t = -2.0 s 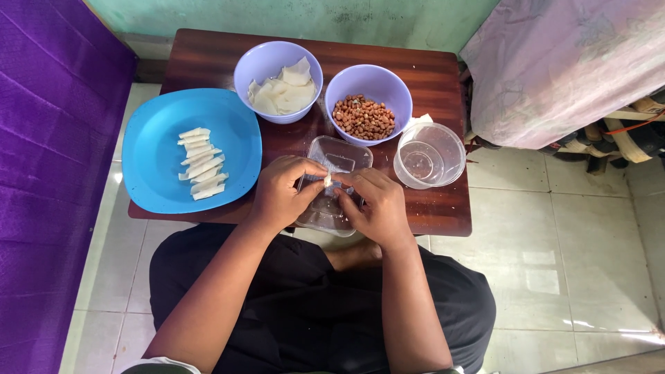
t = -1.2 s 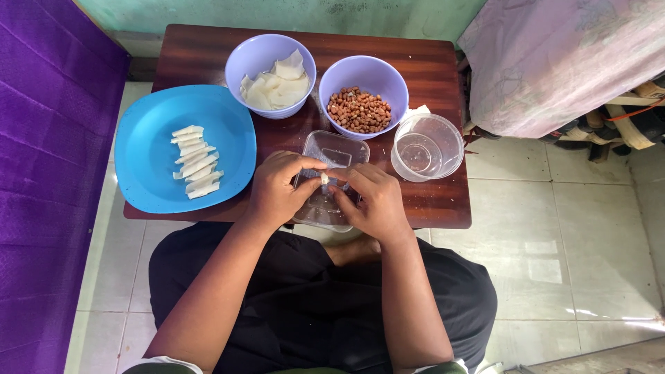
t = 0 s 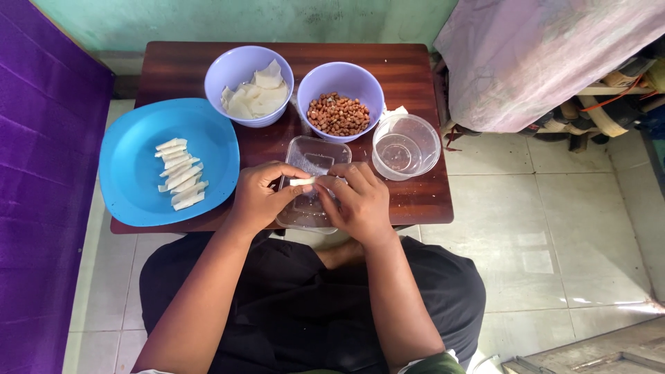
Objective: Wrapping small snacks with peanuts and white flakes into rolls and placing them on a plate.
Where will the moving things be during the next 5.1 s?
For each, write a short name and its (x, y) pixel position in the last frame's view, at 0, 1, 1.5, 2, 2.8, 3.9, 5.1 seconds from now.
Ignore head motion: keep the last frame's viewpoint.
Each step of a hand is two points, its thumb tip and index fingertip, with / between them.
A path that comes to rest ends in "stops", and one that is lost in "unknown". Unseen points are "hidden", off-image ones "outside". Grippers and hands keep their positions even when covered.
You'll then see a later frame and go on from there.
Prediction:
white rolled snack: (303, 182) (328, 195) (338, 199) (340, 205) (337, 209) (362, 327) (379, 361)
left hand: (308, 187)/(307, 178) (329, 202)/(328, 193) (336, 210)/(334, 190) (342, 212)/(330, 190) (339, 219)/(324, 188) (355, 318)/(340, 294) (376, 367)/(368, 327)
right hand: (318, 185)/(320, 181) (329, 205)/(332, 187) (342, 208)/(344, 197) (347, 214)/(348, 209) (347, 218)/(349, 213) (398, 355)/(405, 337) outside

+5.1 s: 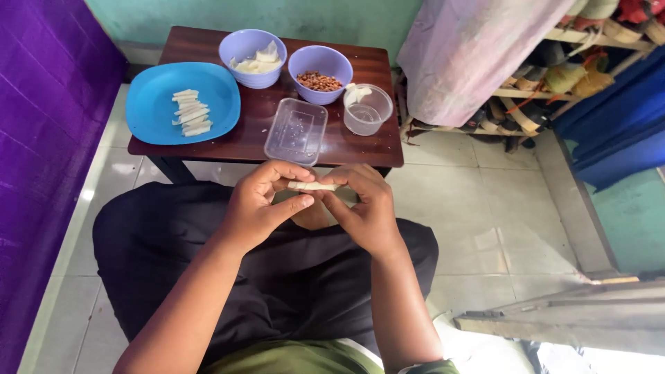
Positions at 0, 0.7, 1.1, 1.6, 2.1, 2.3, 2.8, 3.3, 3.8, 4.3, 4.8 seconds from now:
white rolled snack: (313, 186) (261, 122) (239, 100) (233, 99) (237, 106) (239, 106) (241, 105) (243, 103) (240, 101) (233, 101) (234, 101)
left hand: (313, 201)/(309, 175) (260, 130)/(261, 121) (233, 102)/(232, 93) (227, 102)/(228, 90) (232, 113)/(234, 100) (229, 108)/(235, 96) (232, 107)/(237, 95) (232, 105)/(236, 96) (235, 108)/(232, 82) (229, 103)/(230, 83) (231, 104)/(230, 89)
right hand: (321, 187)/(320, 182) (268, 128)/(267, 120) (249, 115)/(244, 101) (243, 112)/(240, 93) (244, 116)/(241, 105) (250, 120)/(250, 106) (253, 121)/(253, 99) (254, 118)/(256, 95) (247, 112)/(258, 92) (240, 112)/(251, 95) (239, 109)/(249, 96)

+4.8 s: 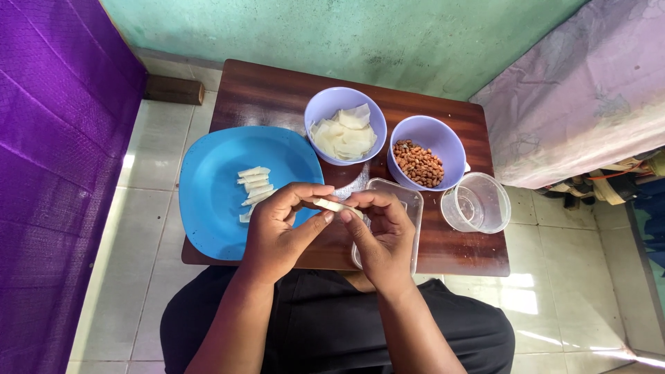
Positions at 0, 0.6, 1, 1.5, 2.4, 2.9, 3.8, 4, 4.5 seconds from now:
white rolled snack: (337, 207) (338, 207) (348, 220) (353, 227) (355, 221) (357, 220) (329, 223) (291, 209) (248, 165)
left hand: (336, 216)/(333, 191) (340, 218)/(336, 189) (354, 229)/(348, 199) (352, 234)/(353, 207) (353, 231)/(351, 200) (359, 234)/(357, 206) (317, 225)/(332, 206) (284, 210)/(296, 185) (238, 169)/(247, 143)
right hand: (341, 216)/(354, 198) (340, 217)/(355, 199) (347, 233)/(363, 216) (360, 238)/(376, 218) (353, 232)/(372, 216) (357, 234)/(376, 221) (326, 237)/(329, 216) (304, 213)/(300, 205) (260, 168)/(248, 165)

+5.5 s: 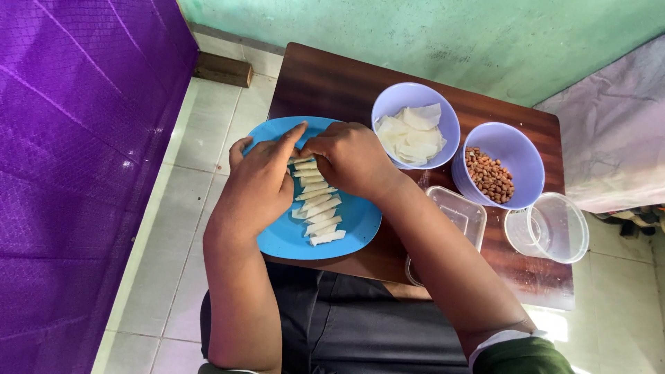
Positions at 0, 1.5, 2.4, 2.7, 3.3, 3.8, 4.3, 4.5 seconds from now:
white rolled snack: (300, 158) (313, 164) stops
left hand: (277, 174)/(303, 128) (316, 181)/(310, 150) (318, 194)/(322, 157) (337, 212)/(348, 166) (427, 282)/(451, 234) (455, 288)/(463, 240) (453, 280)/(455, 234) (453, 280)/(454, 235)
right hand: (323, 152)/(308, 156) (328, 186)/(310, 143) (329, 202)/(324, 143) (342, 220)/(343, 156) (421, 284)/(451, 230) (445, 283)/(467, 234) stops

